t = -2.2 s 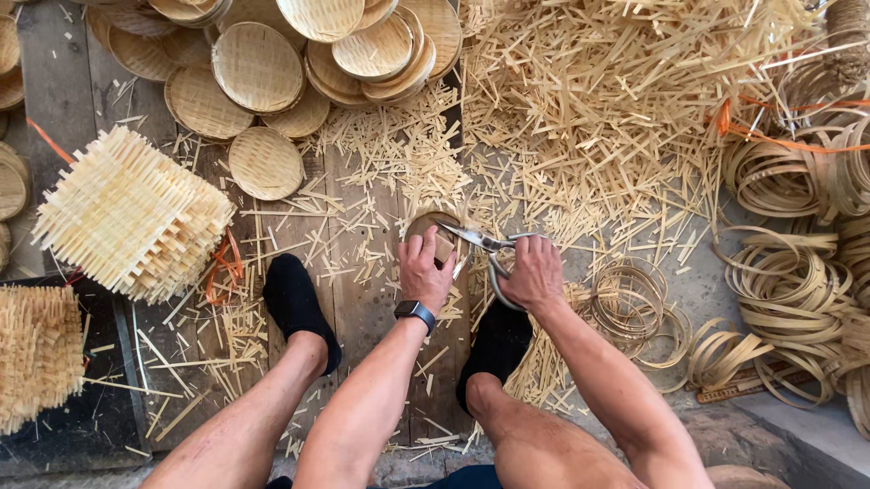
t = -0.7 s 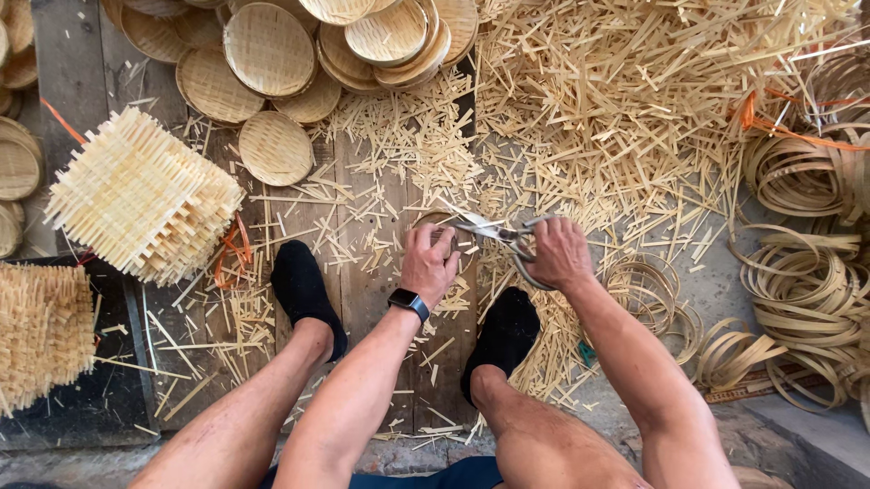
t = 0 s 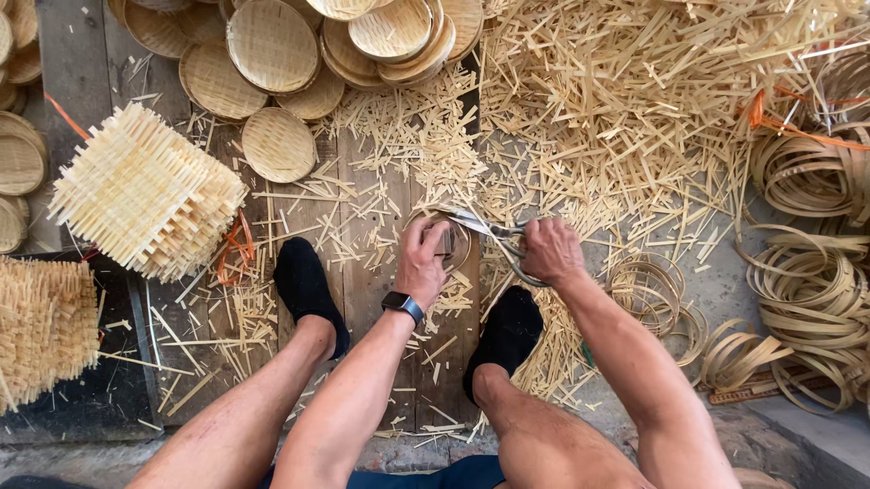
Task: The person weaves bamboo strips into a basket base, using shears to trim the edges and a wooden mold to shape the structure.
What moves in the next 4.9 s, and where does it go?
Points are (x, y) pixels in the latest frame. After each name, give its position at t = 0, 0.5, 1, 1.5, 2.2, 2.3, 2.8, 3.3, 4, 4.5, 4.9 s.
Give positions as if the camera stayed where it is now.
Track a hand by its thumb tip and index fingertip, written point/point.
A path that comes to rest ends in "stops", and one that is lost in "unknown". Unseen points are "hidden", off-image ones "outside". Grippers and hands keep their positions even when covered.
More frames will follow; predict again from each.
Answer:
metal shears: (498, 234) (510, 237) (520, 230) (556, 212) stops
round wooden mold with square handle: (442, 242) (438, 239) (439, 240) (441, 246) (459, 254) (460, 250) (457, 258) (461, 268) (444, 251) (434, 249) (434, 248)
small round woven bamboo basket: (439, 227) (436, 226) (437, 225) (440, 239) (458, 251) (459, 254) (454, 258) (435, 258) (427, 231) hidden hidden
left hand: (430, 255)/(448, 224) (450, 257)/(440, 222) (455, 262)/(455, 232) (430, 223)/(407, 204) (444, 237)/(436, 229) (430, 233)/(430, 232) (433, 257)/(438, 255) (412, 234)/(427, 242) (427, 237)/(435, 248) (168, 203)/(100, 190) (99, 211)/(104, 209)
right hand: (523, 244)/(539, 235) (532, 245)/(547, 239) (530, 247)/(552, 239) (552, 243)/(581, 233) (483, 240)/(485, 242) (486, 248)/(485, 251) (482, 259)/(487, 262) (472, 263)/(474, 267) (479, 248)/(456, 247) (453, 255)/(449, 260) (454, 261)/(453, 270)

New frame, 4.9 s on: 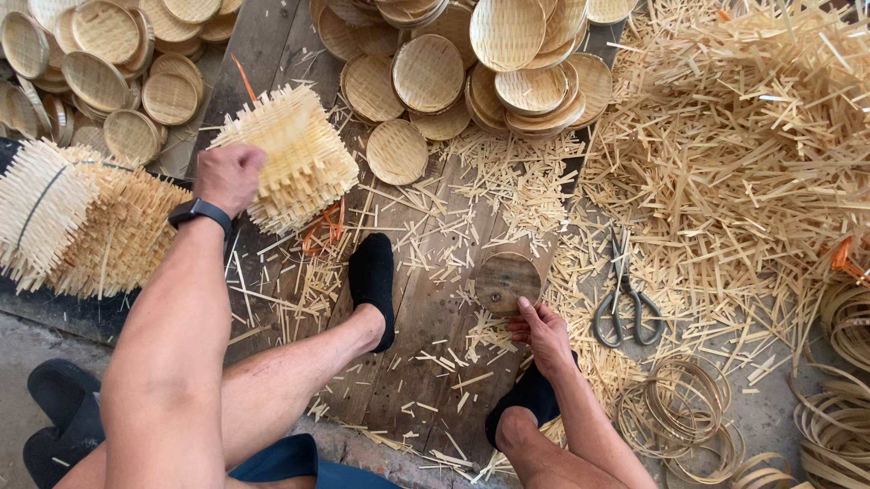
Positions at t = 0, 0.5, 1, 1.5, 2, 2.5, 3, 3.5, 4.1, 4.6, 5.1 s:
woven bamboo basket base: (283, 147) (515, 281) (509, 282) (498, 274) (524, 275) stops
thin bamboo ring: hidden hidden hidden (706, 390) (719, 390) (613, 281) (563, 361) (568, 325) (551, 332) (538, 303) (519, 280)
left hand: (259, 159)/(262, 159) (503, 306)/(507, 300) (481, 275)/(474, 264) (478, 273)/(459, 251) (534, 261)/(523, 241) (586, 293)/(598, 289) (578, 248)/(557, 303) (553, 249)/(566, 286) (548, 276)/(538, 290) (521, 237)/(518, 256) (490, 267)/(489, 254)
right hand: (523, 300)/(517, 309) (563, 293)/(549, 289) (539, 298)/(544, 291) (663, 352)/(680, 354) (746, 383)/(747, 380) (616, 331)/(657, 303) (591, 320)/(583, 296) (602, 296)/(605, 279) (599, 288)/(596, 325) (584, 301)/(577, 306) (552, 287)/(557, 284)

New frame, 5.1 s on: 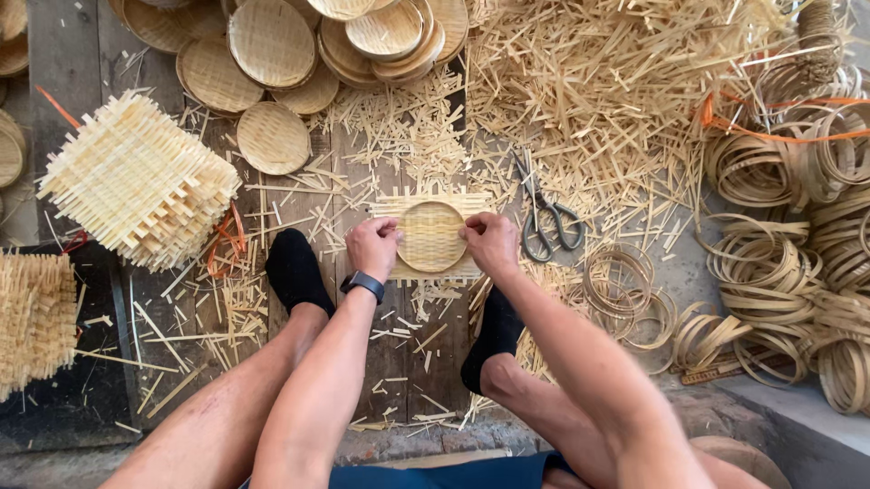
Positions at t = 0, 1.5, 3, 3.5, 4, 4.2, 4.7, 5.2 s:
metal shears: (541, 208) (541, 208) (541, 208) (537, 208) (525, 237) (511, 241) (494, 238) (484, 235)
woven bamboo basket base: (431, 235) (428, 232) (434, 226) (441, 228) (439, 216) stops
left hand: (400, 233)/(395, 221) (395, 223)/(390, 221) (435, 213)/(431, 194) (437, 266)/(435, 247) (431, 236)/(448, 208) (438, 245)/(430, 210) (440, 241)/(424, 211) (433, 245)/(437, 214)
right hand: (464, 232)/(468, 227) (460, 233)/(464, 224) (509, 182)/(508, 188) (547, 248)/(562, 231) (519, 268)/(534, 260) (509, 257)/(534, 245) (508, 245)/(527, 232) (500, 243)/(517, 228)

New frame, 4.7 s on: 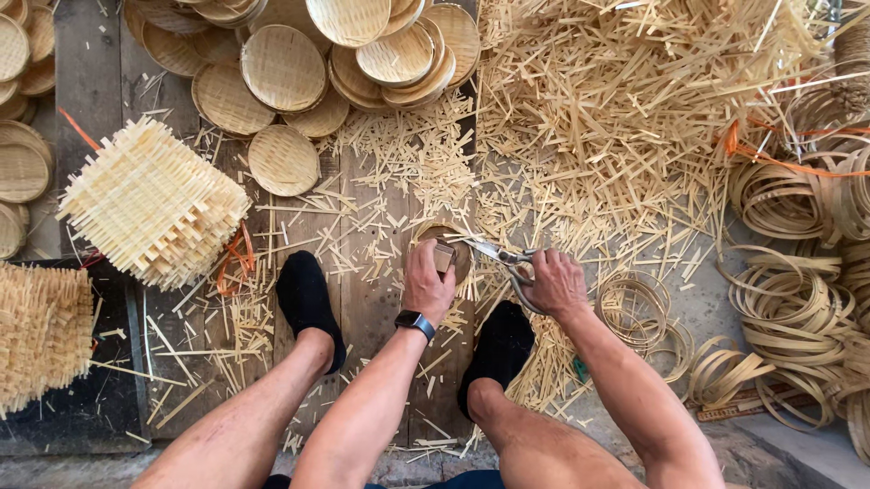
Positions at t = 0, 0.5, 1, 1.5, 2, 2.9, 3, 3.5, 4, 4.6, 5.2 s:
metal shears: (508, 259) (500, 255) (497, 250) (501, 247) (499, 248) (503, 249) (493, 246) (493, 244) (504, 251) (547, 239) (547, 239)
round wooden mold with square handle: (443, 254) (447, 257) (441, 253) (442, 251) (440, 249) (438, 250) (442, 251) (439, 253) (441, 258) (453, 272) (451, 259)
woven bamboo basket base: (443, 244) (445, 245) (436, 240) (440, 238) (438, 236) (437, 239) (440, 239) (438, 241) (440, 250) (453, 265) (451, 263)
left hand: (450, 266)/(433, 235) (443, 269)/(447, 239) (447, 263)/(431, 231) (456, 271)/(446, 241) (459, 267)/(452, 240) (457, 270)/(451, 239) (456, 268)/(455, 241) (442, 269)/(445, 240) (422, 265)/(450, 249) (435, 255)/(431, 243) (428, 269)/(434, 267)
right hand: (522, 270)/(542, 257) (513, 267)/(533, 252) (513, 265)/(535, 255) (528, 261)/(539, 252) (526, 256)/(539, 248) (521, 264)/(540, 251) (507, 265)/(532, 246) (516, 262)/(531, 247) (526, 261)/(538, 257) (484, 264)/(488, 255) (480, 268)/(481, 275)

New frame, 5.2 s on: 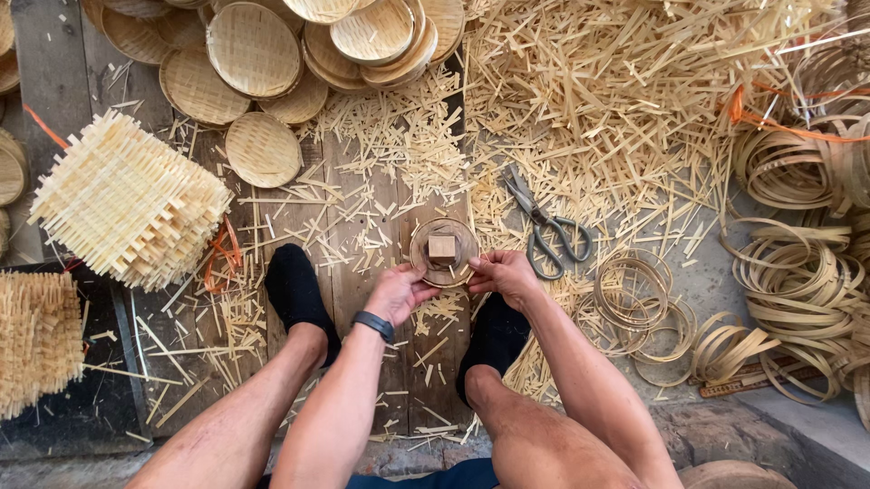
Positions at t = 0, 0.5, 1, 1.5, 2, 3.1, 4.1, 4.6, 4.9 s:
round wooden mold with square handle: (443, 250) (454, 254) (448, 266) (477, 263) (454, 284) (411, 249) (422, 264) hidden hidden
woven bamboo basket base: (443, 254) (444, 252) (433, 262) (383, 274) (363, 233) outside stops
square woven bamboo mat: (129, 194) (129, 194) (129, 194) (129, 194) (129, 194) (107, 195) (362, 216) (412, 243) (425, 231)
left hand: (420, 260)/(426, 258) (432, 263)/(427, 249) (435, 235)/(441, 232) (377, 253)/(371, 247) (355, 209)/(354, 207) (186, 200)/(135, 177) (390, 246)/(392, 243) (392, 241)/(383, 230) (392, 236)/(382, 223)
right hand: (473, 259)/(474, 265) (466, 257)/(477, 256) (451, 273)/(457, 272) (496, 265)/(481, 272) (477, 276)/(472, 280) (452, 254)/(446, 257) (485, 230)/(463, 236) (460, 240)/(464, 232) (486, 230)/(492, 222)

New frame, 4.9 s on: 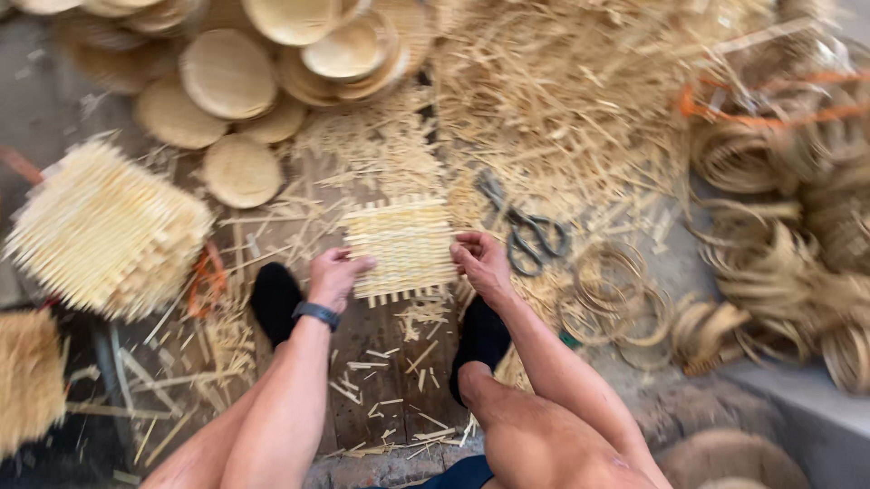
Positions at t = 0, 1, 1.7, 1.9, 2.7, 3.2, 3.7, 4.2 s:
square woven bamboo mat: (400, 249) (427, 266) stops
thin bamboo ring: hidden (611, 271) (582, 221) (587, 238) (535, 244) (490, 222) (457, 216) (446, 238)
left hand: (371, 262)/(360, 250) (392, 221)/(358, 199) (566, 226)/(568, 214) (569, 228)/(581, 238) (507, 190)/(504, 253) (454, 171)/(468, 212) (386, 170)/(409, 190) (389, 175)/(387, 212)
right hand: (460, 247)/(466, 239) (647, 265)/(651, 267) (615, 224)/(606, 210) (618, 248)/(605, 234) (538, 251)/(530, 248) (517, 228)/(528, 225) (517, 153)/(492, 183) (483, 166)/(520, 204)

